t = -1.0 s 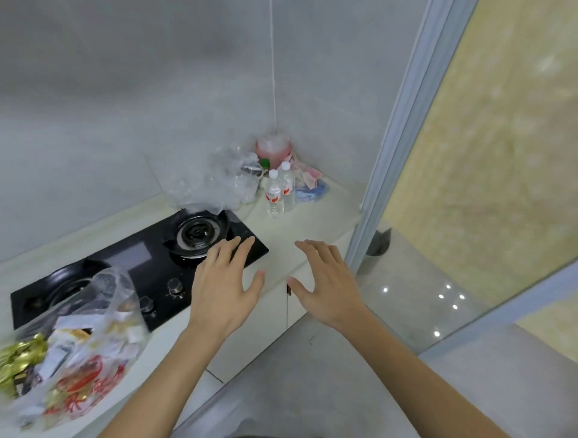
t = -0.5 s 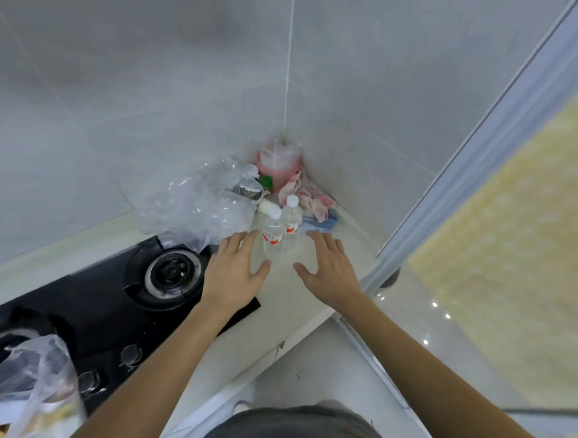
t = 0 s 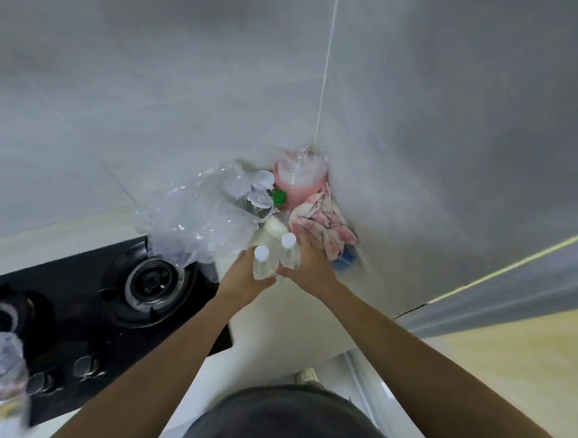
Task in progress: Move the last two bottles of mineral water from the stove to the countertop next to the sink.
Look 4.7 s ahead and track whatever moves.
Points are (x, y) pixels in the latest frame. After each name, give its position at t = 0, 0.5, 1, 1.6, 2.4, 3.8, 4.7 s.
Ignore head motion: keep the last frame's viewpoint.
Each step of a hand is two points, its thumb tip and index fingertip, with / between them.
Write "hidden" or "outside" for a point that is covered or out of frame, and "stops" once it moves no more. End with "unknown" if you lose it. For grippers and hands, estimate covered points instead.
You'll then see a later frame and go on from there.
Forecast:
clear water bottle with white cap and red label: (264, 266) (241, 281) outside hidden hidden hidden hidden
clear water bottle with white cap and red label: (290, 254) (284, 262) (131, 359) hidden hidden hidden hidden
left hand: (275, 282)/(262, 256) (261, 279)/(238, 273) outside unknown
right hand: (275, 267)/(298, 227) (275, 266)/(280, 246) (101, 366)/(103, 328) unknown

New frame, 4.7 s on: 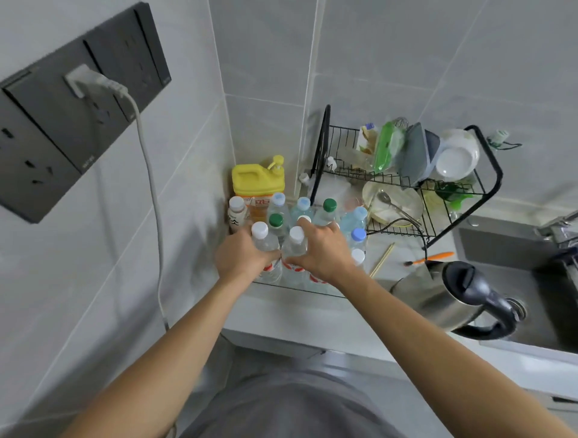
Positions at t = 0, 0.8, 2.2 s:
left hand: (285, 248)/(260, 235) (263, 261)/(274, 248) (271, 255)/(274, 244)
right hand: (288, 258)/(305, 236) (294, 253)/(293, 237) (298, 257)/(297, 241)

